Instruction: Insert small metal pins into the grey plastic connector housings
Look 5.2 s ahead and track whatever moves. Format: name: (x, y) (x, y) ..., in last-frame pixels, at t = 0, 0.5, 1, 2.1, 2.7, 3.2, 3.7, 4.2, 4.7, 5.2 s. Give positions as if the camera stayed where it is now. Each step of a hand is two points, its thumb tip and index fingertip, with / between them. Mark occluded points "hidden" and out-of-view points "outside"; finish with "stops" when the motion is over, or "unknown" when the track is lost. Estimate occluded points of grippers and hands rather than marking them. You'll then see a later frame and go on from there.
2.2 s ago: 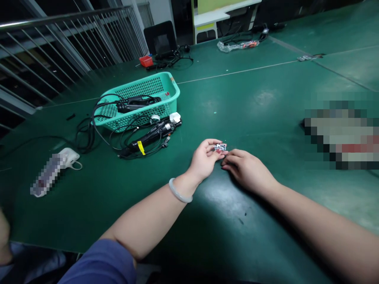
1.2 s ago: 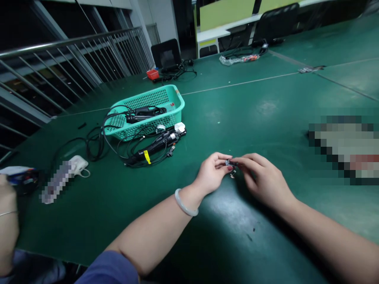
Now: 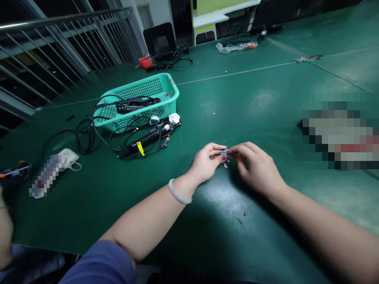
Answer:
grey plastic connector housing: (224, 152) (226, 152) (226, 151) (228, 155) (222, 147) (220, 147) (221, 148) (225, 154) (229, 160) (215, 146)
small copper contact piece: (226, 166) (226, 166) (226, 166) (226, 166) (226, 166) (226, 165) (225, 165) (236, 155) (233, 159) hidden
left hand: (230, 157)/(225, 151) (230, 154)/(227, 149) (230, 152)/(224, 148) (235, 162)/(225, 154) (222, 149)/(220, 146) (220, 148)/(217, 145) (222, 149)/(218, 145) (229, 150)/(228, 149) (234, 157)/(232, 156) (215, 146)/(215, 142)
right hand: (236, 156)/(227, 155) (235, 152)/(236, 152) (238, 151)/(236, 150) (236, 155)/(237, 154) (236, 153)/(229, 151) (228, 166)/(228, 168) (228, 163)/(229, 166) (245, 151)/(235, 156) (241, 154)/(231, 164) (229, 159)/(225, 157)

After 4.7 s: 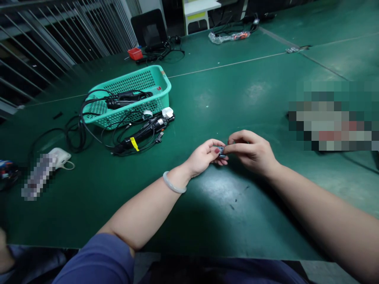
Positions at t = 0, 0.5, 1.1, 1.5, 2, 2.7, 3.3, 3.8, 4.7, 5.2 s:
grey plastic connector housing: (220, 151) (207, 139) (210, 140) (211, 140) (210, 140) (211, 141) (211, 140) (212, 140) (219, 145) (215, 142)
flat silver metal pin: hidden (218, 154) (225, 146) (227, 145) (229, 143) (223, 150) (221, 151) (221, 153) (226, 144) (230, 150)
left hand: (225, 147)/(223, 147) (207, 139)/(208, 135) (211, 140)/(207, 137) (210, 141)/(207, 137) (210, 141)/(207, 138) (211, 141)/(208, 139) (212, 142)/(211, 136) (214, 144)/(210, 138) (223, 149)/(218, 142) (217, 144)/(212, 139)
right hand: (231, 145)/(223, 155) (221, 151)/(217, 149) (227, 144)/(225, 149) (224, 149)/(217, 153) (234, 144)/(229, 140) (228, 146)/(227, 151) (225, 149)/(223, 152) (226, 151)/(224, 153) (231, 140)/(228, 145) (234, 147)/(233, 148)

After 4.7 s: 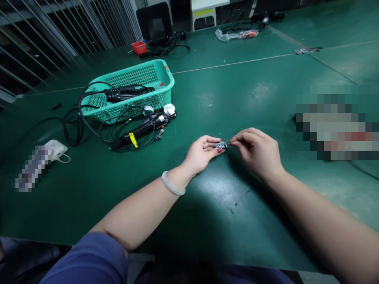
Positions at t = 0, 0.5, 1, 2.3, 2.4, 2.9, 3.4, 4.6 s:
grey plastic connector housing: (221, 145) (217, 142) (221, 146) (196, 144) (181, 150) (158, 161) hidden hidden
flat silver metal pin: (229, 144) (232, 151) (234, 143) hidden hidden hidden hidden hidden
left hand: (225, 150)/(220, 142) (219, 145)/(214, 139) (225, 151)/(219, 143) (193, 144)/(193, 139) (179, 149)/(179, 144) (163, 161)/(160, 156) (209, 142)/(210, 141) (205, 139)/(207, 137)
right hand: (234, 140)/(231, 146) (237, 148)/(235, 150) (239, 141)/(237, 144) (234, 139)/(229, 142) (234, 140)/(229, 143) (231, 141)/(227, 146) (228, 143)/(225, 147) (224, 158)/(222, 161)

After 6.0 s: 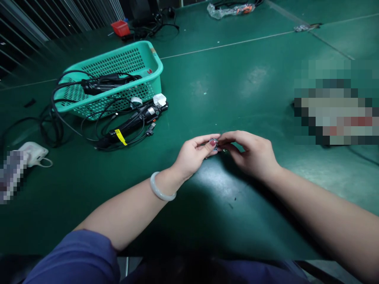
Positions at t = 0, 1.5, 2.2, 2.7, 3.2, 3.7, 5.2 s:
grey plastic connector housing: (214, 144) (214, 144) (215, 144) (214, 144) (210, 140) (198, 136) (205, 135)
thin metal pin: (218, 142) (218, 143) (218, 143) (217, 143) (215, 140) (210, 150) (215, 151)
left hand: (220, 143)/(221, 136) (217, 151)/(219, 133) (216, 151)/(220, 135) (216, 149)/(220, 135) (214, 145)/(213, 135) (201, 137)/(203, 129) (208, 138)/(203, 131)
right hand: (225, 144)/(216, 144) (222, 141)/(221, 146) (219, 144)/(221, 147) (219, 142)/(222, 147) (219, 137)/(220, 141) (213, 147)/(213, 150) (218, 149)/(218, 151)

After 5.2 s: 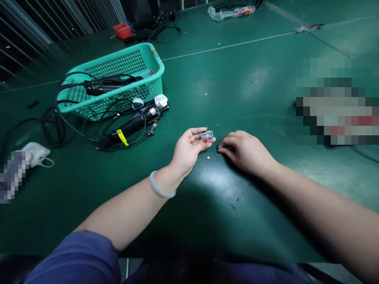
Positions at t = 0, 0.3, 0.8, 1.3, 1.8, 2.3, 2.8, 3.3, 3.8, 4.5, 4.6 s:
grey plastic connector housing: (207, 135) (212, 139) (216, 144) (210, 138) (203, 134) (201, 134) (214, 144) (217, 144) (217, 147) (213, 140) (213, 141)
thin metal pin: (217, 151) (220, 140) (221, 144) hidden hidden hidden hidden hidden hidden hidden hidden
small copper contact piece: (208, 158) (208, 158) (208, 158) (208, 158) (208, 158) (216, 150) (225, 141) (220, 142) (218, 144) hidden hidden
left hand: (210, 137)/(205, 131) (218, 143)/(210, 136) (224, 148)/(214, 141) (216, 140)/(208, 135) (205, 135)/(201, 131) (203, 135)/(200, 130) (219, 142)/(213, 137) (224, 147)/(216, 142) (225, 149)/(216, 144) (216, 140)/(213, 135) (216, 141)/(216, 134)
right hand: (220, 148)/(220, 151) (226, 141)/(223, 142) (225, 142)/(221, 145) (226, 144)/(218, 143) (208, 155)/(209, 158) (205, 160)/(205, 164) (232, 139)/(231, 146) (228, 143)/(226, 150) (224, 146)/(218, 141) (231, 146)/(230, 150) (233, 143)/(231, 147)

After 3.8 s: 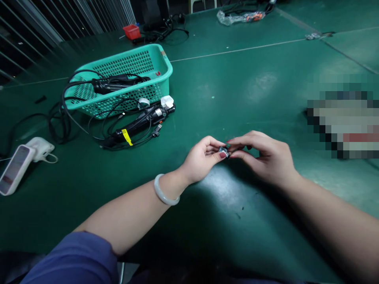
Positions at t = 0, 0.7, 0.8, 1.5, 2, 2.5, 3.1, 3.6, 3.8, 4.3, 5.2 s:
grey plastic connector housing: (224, 151) (220, 144) (220, 145) (217, 141) (222, 147) (221, 148) (221, 148) (221, 148) (218, 144) (173, 145) (169, 155)
flat silver metal pin: (234, 155) (234, 155) (235, 152) (228, 154) (230, 146) (226, 148) (226, 147) (227, 147) hidden hidden hidden
left hand: (233, 154)/(223, 148) (223, 145)/(220, 139) (224, 145)/(223, 138) (220, 145)/(215, 137) (228, 154)/(222, 143) (228, 155)/(222, 144) (229, 155)/(222, 144) (228, 154)/(221, 143) (223, 148)/(217, 139) (171, 146)/(172, 138) (176, 155)/(175, 150)
right hand: (232, 151)/(226, 145) (237, 151)/(237, 155) (240, 148)/(237, 152) (234, 152)/(232, 155) (236, 143)/(234, 147) (231, 148)/(228, 148) (232, 147)/(228, 148) (234, 145)/(229, 147) (236, 140)/(231, 144) stops

